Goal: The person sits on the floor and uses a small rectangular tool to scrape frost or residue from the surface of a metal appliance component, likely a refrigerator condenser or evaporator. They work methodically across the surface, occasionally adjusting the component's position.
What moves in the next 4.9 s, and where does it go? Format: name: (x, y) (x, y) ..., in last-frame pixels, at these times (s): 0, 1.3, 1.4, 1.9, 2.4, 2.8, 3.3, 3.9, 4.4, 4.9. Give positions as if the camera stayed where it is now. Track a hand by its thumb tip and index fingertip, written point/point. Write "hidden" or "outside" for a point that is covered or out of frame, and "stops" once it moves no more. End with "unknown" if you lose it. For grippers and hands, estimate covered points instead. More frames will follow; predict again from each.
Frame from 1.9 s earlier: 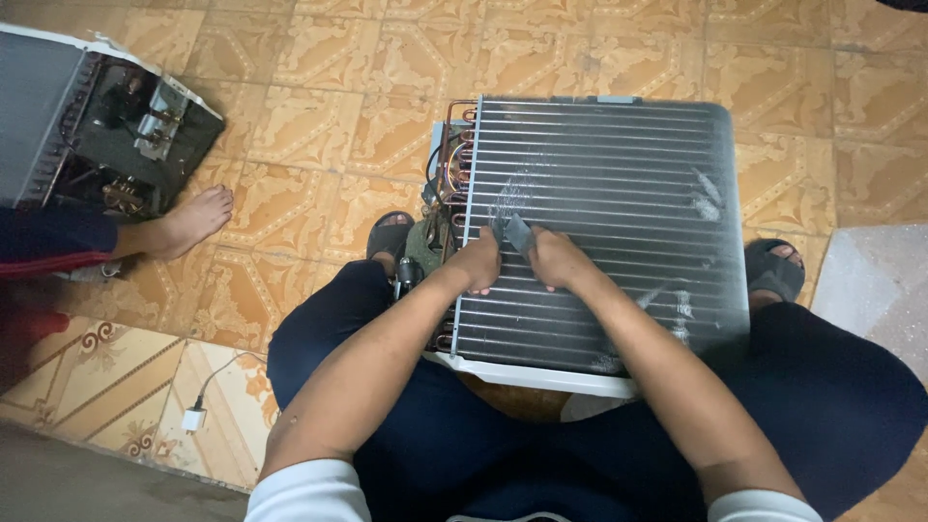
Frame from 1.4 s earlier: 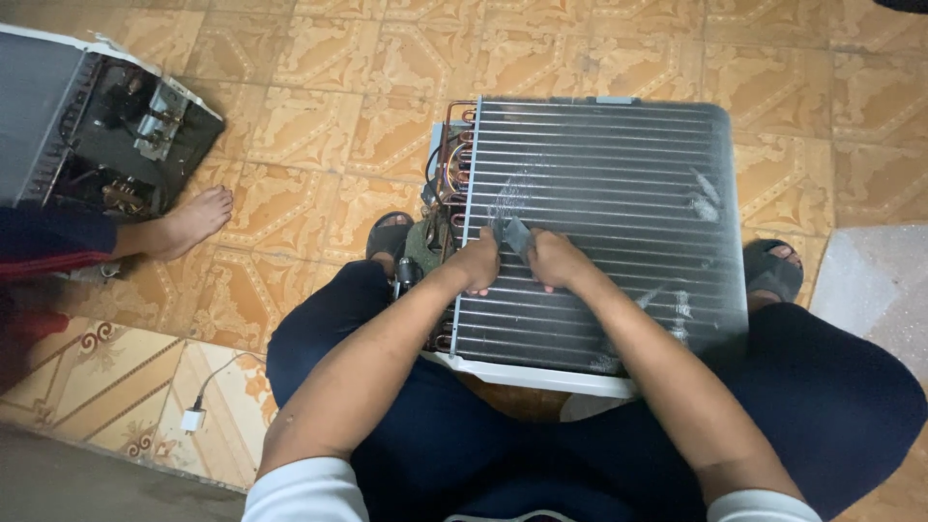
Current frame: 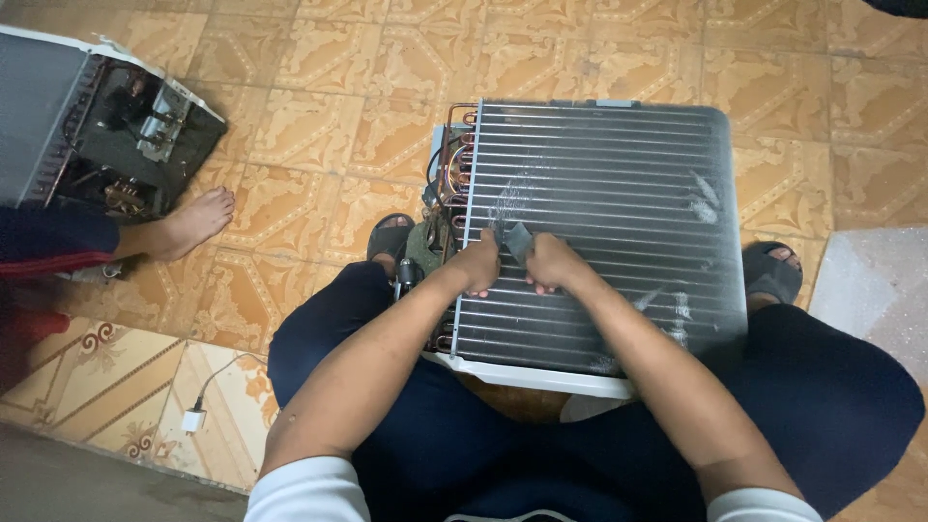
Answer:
right hand: (532, 259)/(529, 272) (529, 258)/(526, 271) (527, 259)/(526, 276) (523, 261)/(524, 263) (525, 268)/(525, 274) (525, 267)/(521, 277) (534, 239)/(534, 223) (535, 246)/(537, 235) stops

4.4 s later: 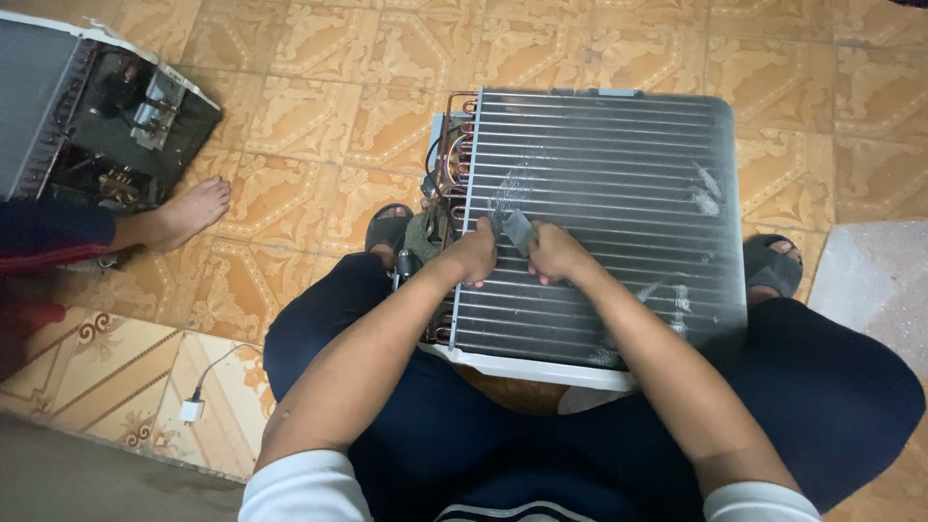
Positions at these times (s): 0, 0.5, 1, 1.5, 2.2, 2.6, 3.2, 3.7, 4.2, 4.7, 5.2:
narrow dark metal scraper: (494, 223) (496, 223) (496, 223) (498, 224) (498, 226) (497, 227) (499, 229) (498, 228) (499, 228) (496, 228) (474, 211)
left hand: (487, 254)/(484, 241) (490, 258)/(486, 238) (488, 257)/(485, 240) (487, 259)/(485, 237) (488, 257)/(486, 239) (487, 260)/(486, 243) (490, 260)/(489, 245) (491, 262)/(488, 246) (492, 263)/(490, 246) (491, 261)/(489, 249) (471, 241)/(465, 225)

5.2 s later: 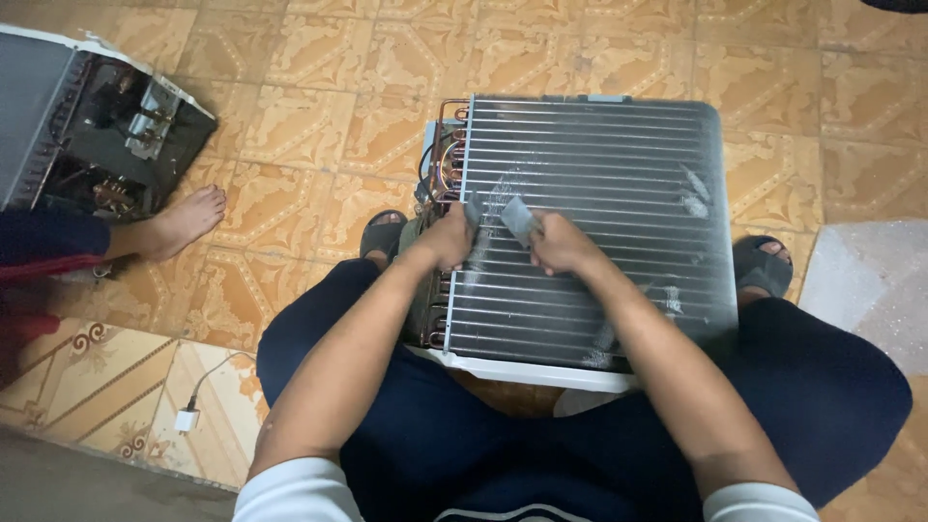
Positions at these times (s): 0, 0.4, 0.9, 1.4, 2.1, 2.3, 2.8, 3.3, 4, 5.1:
narrow dark metal scraper: (473, 212) (490, 224) (493, 225) (493, 226) (494, 223) (494, 222) (497, 224) (499, 227) (497, 212) (498, 223)
left hand: (470, 242)/(463, 226) (484, 254)/(479, 241) (485, 255)/(483, 244) (484, 255)/(482, 240) (488, 254)/(484, 238) (488, 255)/(484, 238) (490, 255)/(485, 236) (492, 256)/(487, 241) (492, 239)/(488, 224) (493, 252)/(488, 232)

